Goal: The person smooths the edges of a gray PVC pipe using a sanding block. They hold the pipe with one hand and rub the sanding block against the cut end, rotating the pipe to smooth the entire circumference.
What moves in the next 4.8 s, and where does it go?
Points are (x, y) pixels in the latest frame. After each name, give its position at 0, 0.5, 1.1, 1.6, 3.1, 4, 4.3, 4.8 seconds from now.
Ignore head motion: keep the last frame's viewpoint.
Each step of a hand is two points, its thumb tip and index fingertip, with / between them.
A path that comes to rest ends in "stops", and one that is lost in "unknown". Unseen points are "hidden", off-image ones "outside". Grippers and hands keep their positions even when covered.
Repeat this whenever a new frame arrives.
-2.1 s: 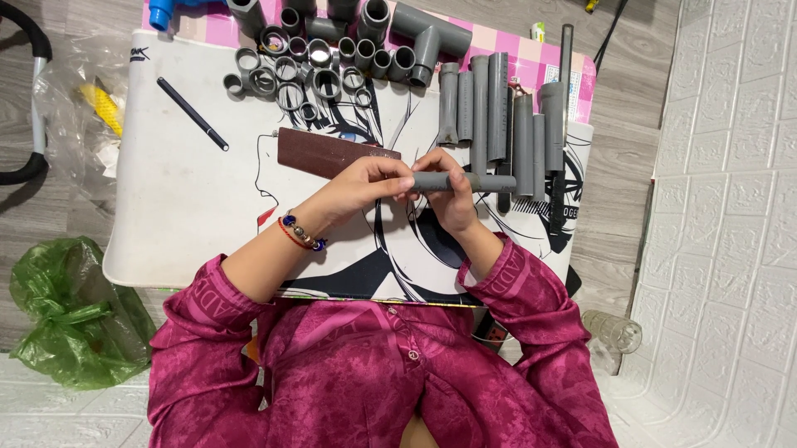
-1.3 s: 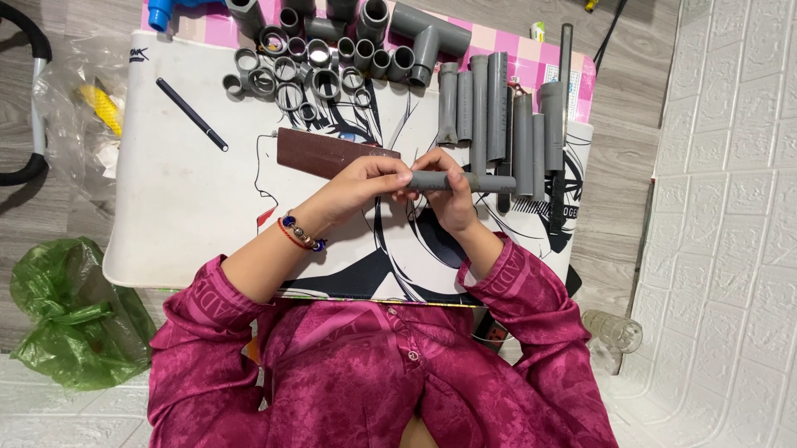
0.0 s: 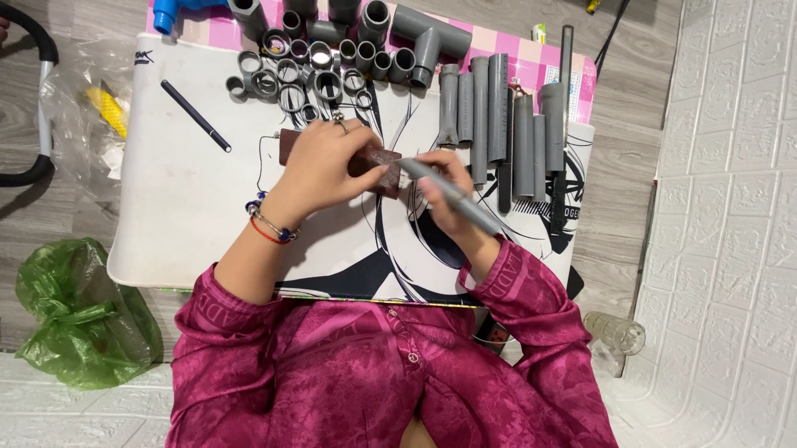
gray PVC pipe with a stepped joint: (452, 195) (416, 207) (413, 219) (412, 211) (419, 207) (415, 204) (414, 208) (418, 202)
left hand: (382, 175)/(375, 151) (378, 195)/(366, 162) stops
right hand: (424, 179)/(422, 157) (383, 179)/(391, 172) (385, 186)/(388, 185) (383, 184)/(385, 177) (384, 188)/(385, 178) (380, 181)/(378, 170) stops

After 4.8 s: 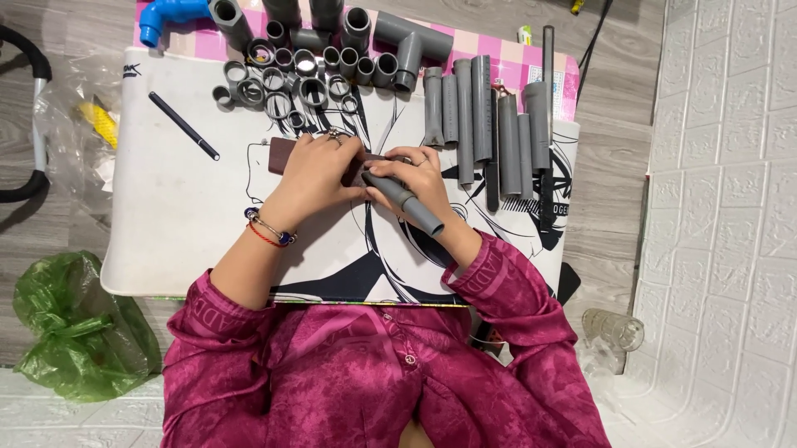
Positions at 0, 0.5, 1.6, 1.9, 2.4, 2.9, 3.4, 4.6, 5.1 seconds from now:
gray PVC pipe with a stepped joint: (406, 203) (398, 204) (392, 214) (392, 217) (382, 217) (385, 222) (389, 217) (383, 221) (383, 224)
right hand: (365, 186)/(370, 173) (366, 185)/(366, 169) (365, 180)/(373, 180) (366, 184)/(374, 182) (362, 184)/(370, 180) (361, 191)/(371, 188) stops

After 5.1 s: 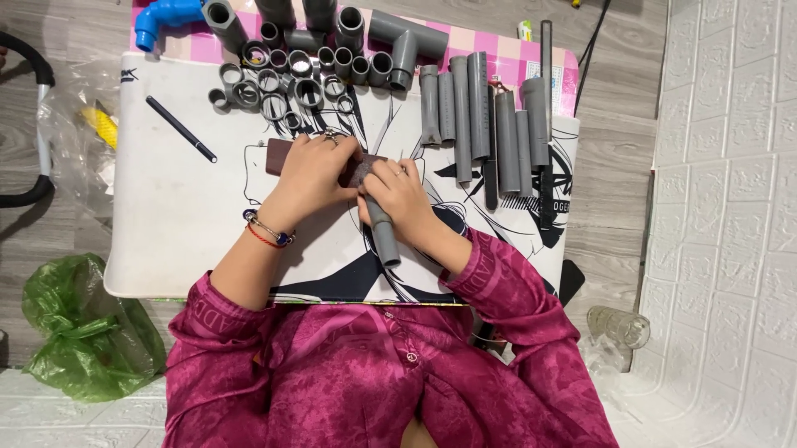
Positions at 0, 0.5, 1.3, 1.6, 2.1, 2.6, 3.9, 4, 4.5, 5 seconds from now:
gray PVC pipe with a stepped joint: (380, 224) (383, 220) (381, 216) (390, 221) (383, 210) (388, 213) (347, 376) (354, 307) (490, 165) (455, 190)
left hand: (356, 197)/(353, 157) (359, 196)/(354, 156) (361, 191)/(354, 155) (364, 193)/(354, 154) (363, 189)/(353, 153) (362, 192)/(356, 152) (360, 157)/(342, 152) (354, 150)/(342, 154) (369, 155)/(358, 162) (426, 214)/(433, 180)
right hand: (355, 191)/(366, 190) (357, 190)/(368, 190) (357, 182)/(368, 182) (362, 188)/(373, 191) (357, 173)/(368, 173) (364, 183)/(372, 182) (358, 311)/(356, 302) (339, 257)/(355, 232) (480, 144)/(460, 152) (453, 183)/(434, 183)

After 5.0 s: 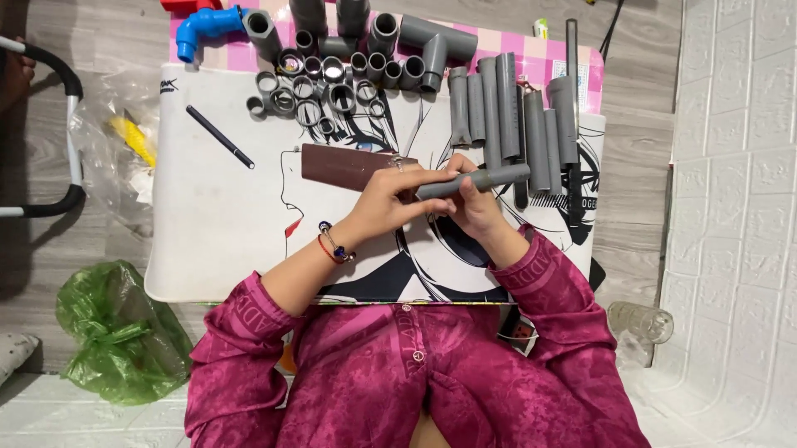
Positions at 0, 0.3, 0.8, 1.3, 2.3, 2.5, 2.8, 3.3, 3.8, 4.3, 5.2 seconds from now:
gray PVC pipe with a stepped joint: (473, 182) (471, 183) (471, 179) (474, 181) (472, 201) (451, 225) (432, 230) (407, 218) (427, 200) (447, 192) (459, 180)
left hand: (446, 206)/(452, 172) (435, 209)/(447, 175) (414, 170)/(445, 166) (424, 189)/(450, 170) (412, 170)/(439, 164) (410, 172)/(435, 178) (410, 172)/(436, 185) (416, 172)/(433, 170) (397, 146)/(376, 107) (397, 207)/(392, 164) (403, 208)/(395, 162)
right hand: (470, 176)/(451, 176) (470, 178)/(448, 184) (487, 170)/(450, 173) (493, 172)/(449, 176) (432, 208)/(439, 178) (411, 223)/(430, 198) (407, 222)/(407, 213) (422, 223)/(409, 204) (421, 204)/(425, 195) (429, 189)/(415, 168) (429, 175)/(411, 168)

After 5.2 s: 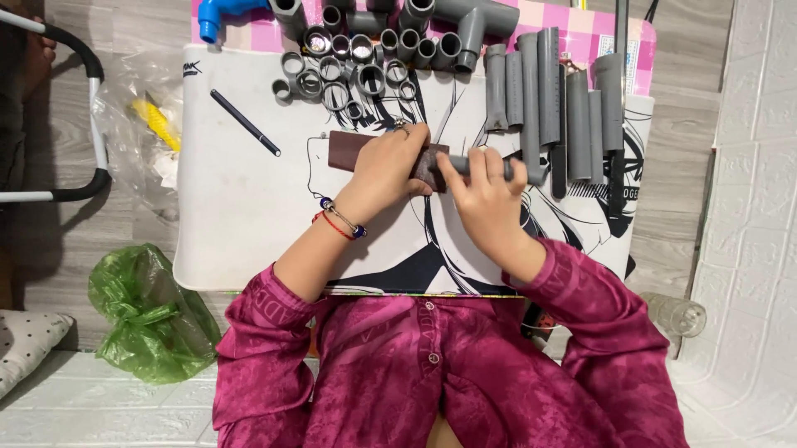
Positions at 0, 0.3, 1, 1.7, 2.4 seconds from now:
gray PVC pipe with a stepped joint: (493, 169) (491, 180) (504, 156) (519, 155) (515, 158)
right hand: (460, 163)/(440, 153) (455, 172)/(442, 159) (468, 174)/(462, 146) (483, 153)/(466, 153) (483, 154)/(461, 148)

